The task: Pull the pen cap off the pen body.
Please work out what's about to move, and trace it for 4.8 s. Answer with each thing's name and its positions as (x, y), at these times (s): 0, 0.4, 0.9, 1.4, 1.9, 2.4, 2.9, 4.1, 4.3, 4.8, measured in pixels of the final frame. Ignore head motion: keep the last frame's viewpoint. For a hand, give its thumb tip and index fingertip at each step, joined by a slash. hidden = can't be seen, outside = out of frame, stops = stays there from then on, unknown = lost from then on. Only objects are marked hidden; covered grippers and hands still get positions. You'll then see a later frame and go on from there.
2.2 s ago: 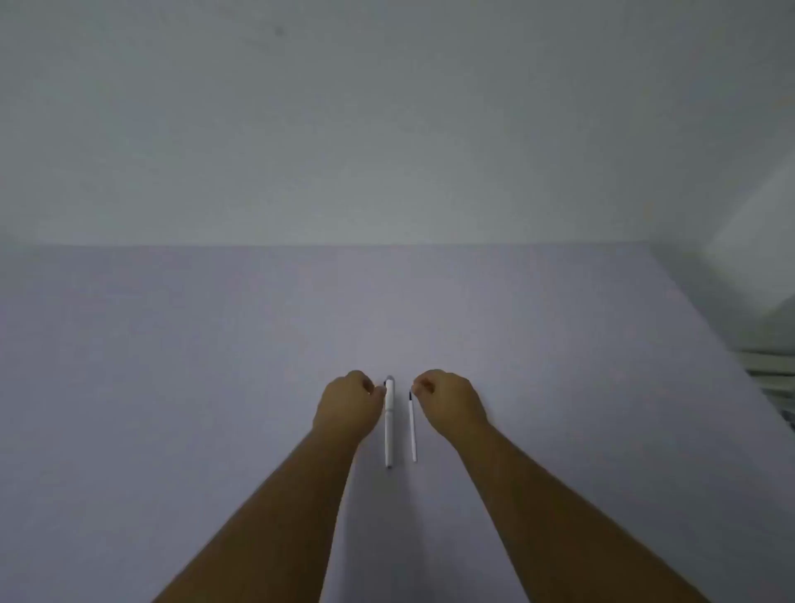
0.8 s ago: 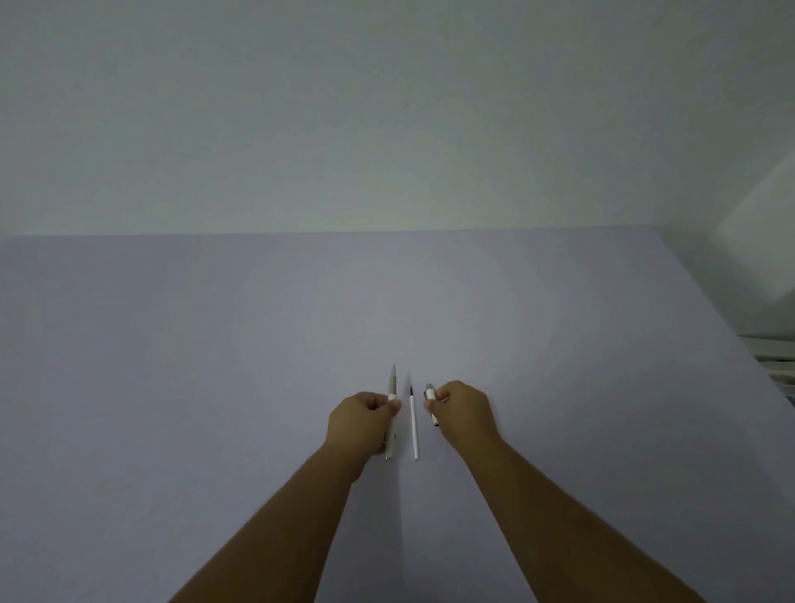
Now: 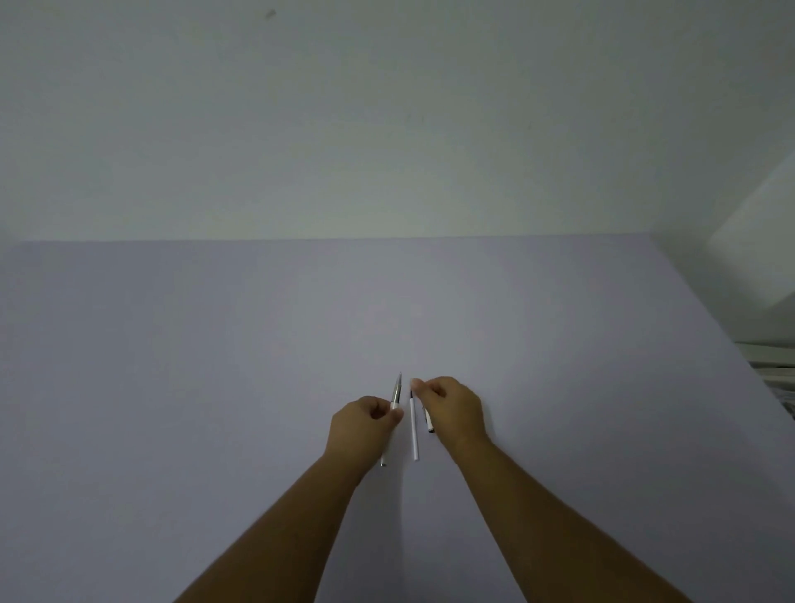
silver pen tip section: (397, 389) (410, 389) (410, 385) (411, 383) (412, 389) (414, 392) (410, 390) (419, 366) (435, 345) (428, 349)
left hand: (396, 406)/(394, 409) (402, 404)/(405, 421) (404, 398)/(411, 415) (404, 397)/(408, 416) (404, 407)/(408, 427) (405, 406)/(408, 425) (403, 405)/(406, 422) (401, 405)/(403, 424) (397, 405)/(402, 420) (398, 406)/(411, 395)
right hand: (414, 378)/(420, 397) (402, 381)/(407, 396) (403, 378)/(408, 391) (401, 376)/(403, 377) (405, 389)/(402, 388) (400, 382)/(405, 386) (406, 377)/(404, 381) (423, 367)/(411, 348) (438, 349)/(428, 326) (433, 349)/(420, 329)

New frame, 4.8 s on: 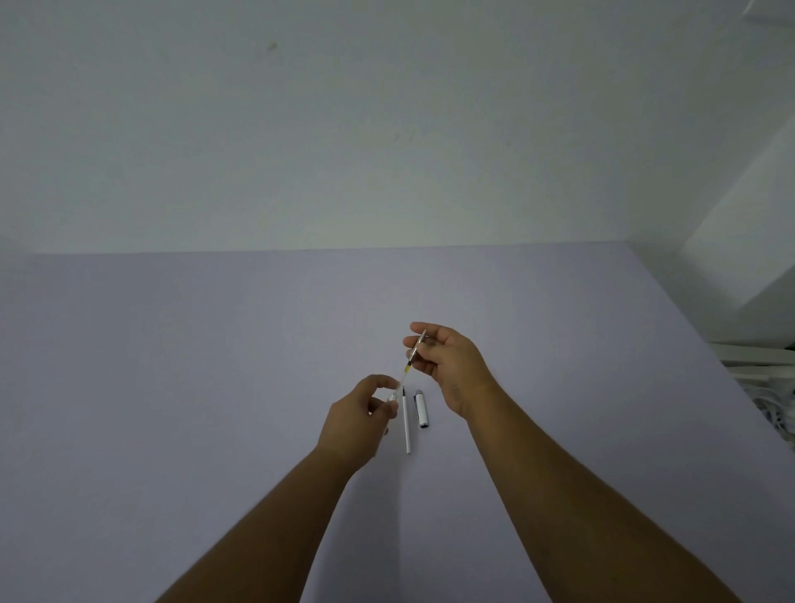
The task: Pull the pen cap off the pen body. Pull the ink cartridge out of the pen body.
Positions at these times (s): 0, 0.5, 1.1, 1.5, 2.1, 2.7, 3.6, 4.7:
white pen barrel: (384, 420) (377, 442) (385, 450) (388, 444) (386, 440) (380, 429) (355, 429) (371, 427)
silver pen tip section: (417, 347) (439, 414) stops
clear ink cartridge with dark and yellow band: (402, 379) (389, 389) (393, 397) (401, 392) (452, 410) stops
white ink cartridge: (406, 418) (406, 418) (406, 418) (406, 418) (406, 418) (406, 418) (387, 404) (385, 406)
left hand: (390, 399)/(402, 387) (381, 412)/(387, 403) (386, 421)/(390, 410) (391, 416)/(394, 404) (393, 419)/(388, 406) (384, 418)/(379, 407) (362, 424)/(359, 413) (378, 422)/(381, 413)
right hand: (422, 346)/(410, 329) (441, 411)/(438, 401) (436, 412)/(439, 405) (410, 378)/(409, 386) (449, 404)/(453, 406) (446, 404)/(453, 402) (392, 403)/(394, 409) (447, 376)/(441, 386)

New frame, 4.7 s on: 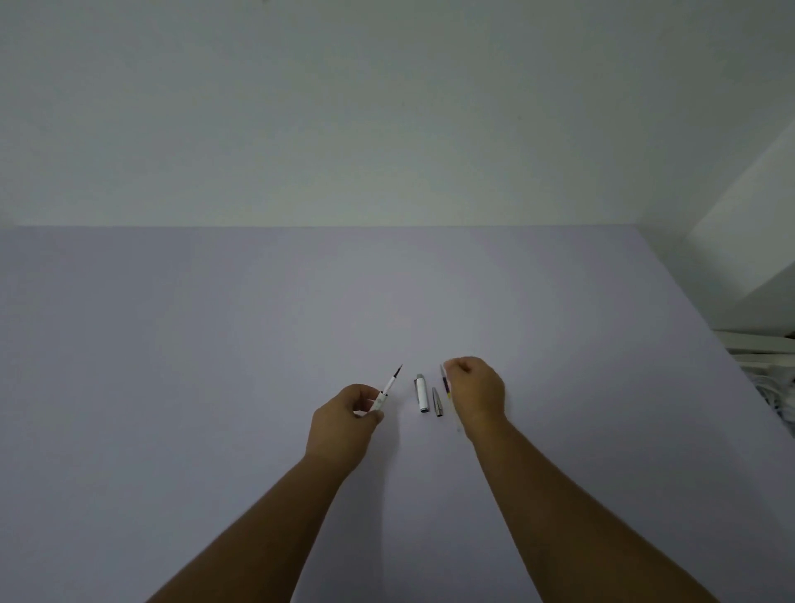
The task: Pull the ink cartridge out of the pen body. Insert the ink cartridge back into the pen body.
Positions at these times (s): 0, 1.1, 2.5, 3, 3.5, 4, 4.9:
white pen barrel: (371, 412) (377, 396) (393, 342) (402, 316) (412, 289) (421, 290) (425, 296)
silver pen tip section: (437, 403) (425, 336) (435, 316) (449, 295) (465, 266) (478, 271) (483, 273)
white ink cartridge: (386, 390) (393, 376) hidden hidden hidden hidden hidden
left hand: (379, 407)/(382, 398) (385, 391)/(387, 381) (400, 335)/(405, 325) (407, 308)/(418, 302) (424, 279)/(433, 268) (428, 282)/(441, 269) (432, 287)/(442, 275)
right hand: (450, 361)/(444, 371) (426, 332)/(423, 330) (422, 306)/(427, 319) (434, 283)/(443, 304) (441, 261)/(438, 269) (467, 262)/(456, 265) (464, 269)/(456, 275)

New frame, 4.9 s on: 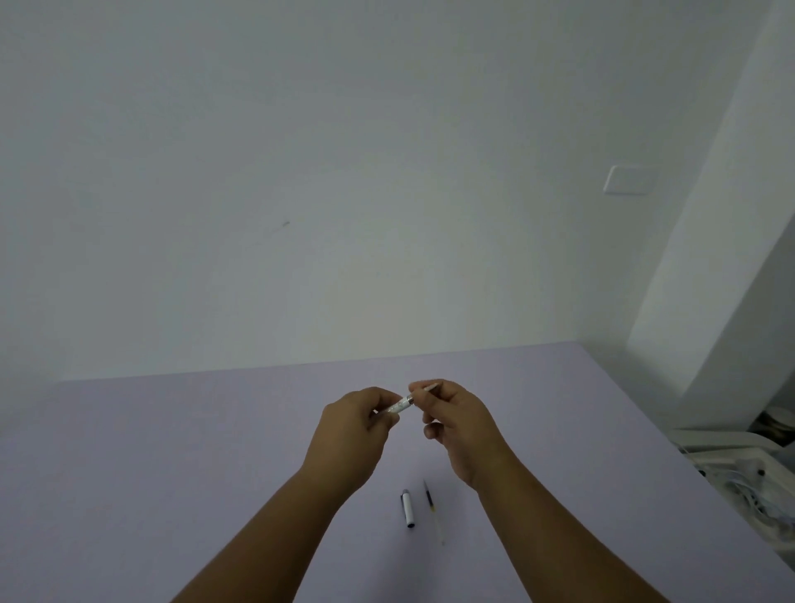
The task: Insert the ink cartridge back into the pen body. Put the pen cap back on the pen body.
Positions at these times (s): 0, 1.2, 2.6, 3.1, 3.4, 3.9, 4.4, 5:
white pen barrel: (389, 412) (394, 422) (358, 493) (369, 483) (374, 478) (375, 477) (385, 516) (391, 548)
white pen cap with clip: (407, 509) (407, 509) (394, 494) (392, 405) (390, 415) (386, 425) (386, 461) (385, 499)
silver pen tip section: (422, 393) (420, 390) (363, 446) (381, 435) hidden hidden hidden hidden
left hand: (393, 405)/(400, 396) (400, 416)/(407, 410) (364, 474)/(362, 469) (381, 463)/(377, 460) (386, 456)/(383, 452) (384, 462)/(380, 461) (393, 502)/(386, 498) (398, 527)/(390, 528)
right hand: (412, 391)/(407, 395) (411, 391)/(401, 388) (392, 482)/(398, 474) (391, 395)/(391, 389) (385, 406)/(388, 399) (377, 421)/(384, 413) (427, 461)/(424, 470) (437, 526)/(428, 517)

